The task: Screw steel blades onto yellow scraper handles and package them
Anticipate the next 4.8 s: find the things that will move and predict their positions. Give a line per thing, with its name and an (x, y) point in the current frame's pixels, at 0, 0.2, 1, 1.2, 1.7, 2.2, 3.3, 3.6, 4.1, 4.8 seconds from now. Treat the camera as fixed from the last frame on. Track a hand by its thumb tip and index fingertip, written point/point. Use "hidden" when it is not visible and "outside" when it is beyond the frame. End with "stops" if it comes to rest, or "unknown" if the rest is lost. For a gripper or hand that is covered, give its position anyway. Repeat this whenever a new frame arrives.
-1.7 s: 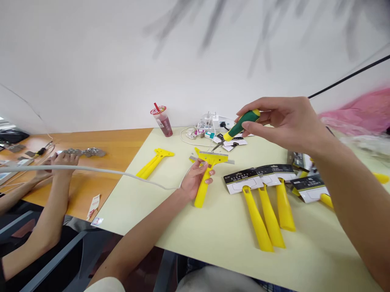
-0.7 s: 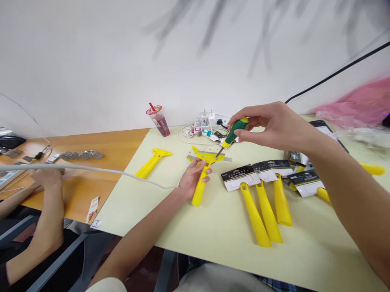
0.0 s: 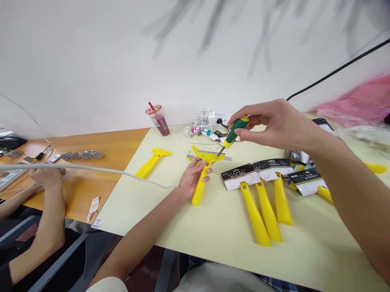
green and yellow screwdriver: (233, 134) (233, 134) (232, 136) (231, 138) (231, 138) (228, 141) (220, 147) stops
right hand: (233, 134)/(229, 129) (233, 135)/(229, 129) (233, 138)/(228, 134) (233, 139)/(227, 135) (233, 141)/(227, 135) (229, 143)/(222, 141) (209, 152)/(211, 148) (214, 148)/(211, 146) (216, 150)/(217, 144) (217, 150)/(214, 146)

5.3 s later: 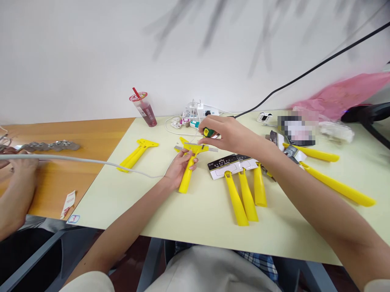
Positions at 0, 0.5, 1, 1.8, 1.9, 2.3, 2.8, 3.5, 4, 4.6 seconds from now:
green and yellow screwdriver: (207, 134) (204, 134) (211, 134) (213, 135) (223, 130) (244, 120) (245, 116) (282, 108) (284, 107) (288, 104)
yellow scraper with steel blade: (189, 167) (189, 168) (190, 169) (188, 165) (187, 164) (181, 158) (181, 139) (198, 105) (178, 88) (195, 75)
black and white packaging card: hidden hidden hidden hidden hidden (223, 119) (227, 118) (241, 118) (235, 111) (225, 99)
left hand: (195, 151)/(189, 151) (197, 153)/(190, 152) (200, 156)/(191, 153) (195, 149)/(185, 150) (194, 149)/(185, 149) (183, 143)/(178, 140) (180, 117)/(180, 122) (187, 52)/(197, 60) (145, 51)/(140, 32) (166, 32)/(157, 41)
right hand: (200, 140)/(201, 136) (198, 145)/(196, 134) (191, 141)/(208, 130) (194, 130)/(209, 131) (201, 122)/(215, 128) (231, 124)/(240, 125) (226, 121)/(241, 123) (259, 112)/(254, 117) unknown

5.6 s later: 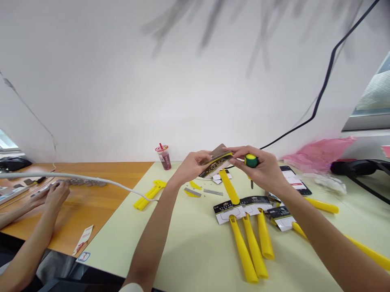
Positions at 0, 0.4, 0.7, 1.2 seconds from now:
yellow scraper with steel blade: (225, 178) (225, 178) (218, 182) (213, 182)
left hand: (219, 165)/(215, 168) (216, 154)/(215, 165) (217, 165)/(214, 157) (216, 162)/(212, 150)

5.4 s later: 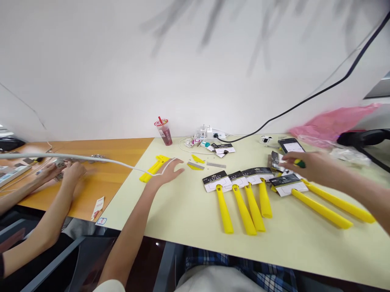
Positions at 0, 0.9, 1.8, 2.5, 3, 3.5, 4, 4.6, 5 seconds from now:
green and yellow screwdriver: (299, 163) (367, 209) (258, 165) (256, 166) (255, 165) (245, 171) stops
yellow scraper handle: (155, 167) (169, 178) (241, 169) (250, 165) (249, 164) (238, 178) stops
steel blade: (216, 165) (216, 165) (216, 165) (216, 165) (223, 159) (216, 159) (218, 161) (221, 161) (222, 160)
left hand: (182, 169)/(183, 163) (168, 184)/(164, 183) (241, 165)/(237, 163) (214, 164)/(211, 160) (221, 161)/(216, 157) (214, 156)/(212, 154) (218, 160)/(215, 158) stops
right hand: (279, 165)/(284, 165) (384, 184)/(380, 179) (247, 175)/(251, 173) (244, 170)/(247, 167) (245, 168)/(244, 166) (237, 179)/(238, 176) (236, 178)/(236, 173) (236, 176)/(237, 175) (236, 174)/(236, 174)

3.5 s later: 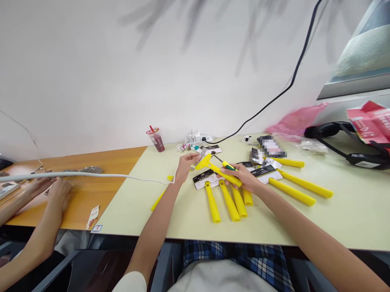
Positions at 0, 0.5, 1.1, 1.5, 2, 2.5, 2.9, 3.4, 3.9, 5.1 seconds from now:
yellow scraper handle: (219, 171) (220, 172) (220, 172) (221, 172) (221, 169) (223, 166) stops
steel blade: (200, 157) (203, 159) (205, 158) (206, 158) (205, 158) (210, 153) stops
small yellow clamp plate: (190, 163) (190, 163) (190, 163) (190, 163) (190, 163) (190, 163) (190, 163) (190, 163) (193, 163) (198, 157)
left hand: (201, 156)/(199, 155) (205, 159)/(203, 158) (206, 161)/(204, 159) (205, 161)/(204, 159) (193, 159)/(193, 161) (188, 166)/(192, 163) (190, 166)/(192, 164) (190, 165)/(191, 167) (193, 165)/(192, 165) (197, 155)/(197, 155)
right hand: (220, 173)/(222, 171) (219, 172)/(220, 169) (219, 170)/(221, 171) (219, 169)/(221, 170) (220, 170)/(223, 169) (222, 165)/(226, 166) (222, 164)/(224, 166) (221, 166)/(225, 166) (223, 164)/(224, 166) (224, 163)/(226, 164)

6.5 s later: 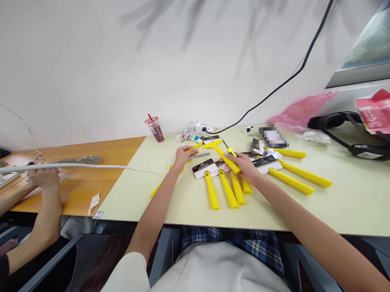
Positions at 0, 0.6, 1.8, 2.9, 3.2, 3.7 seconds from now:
small yellow clamp plate: (196, 148) (200, 146) (203, 138) stops
left hand: (199, 147)/(194, 148) (204, 157)/(199, 153) (210, 145)/(205, 146) (211, 148)/(206, 146) (212, 147)/(201, 148) (211, 146)/(200, 145)

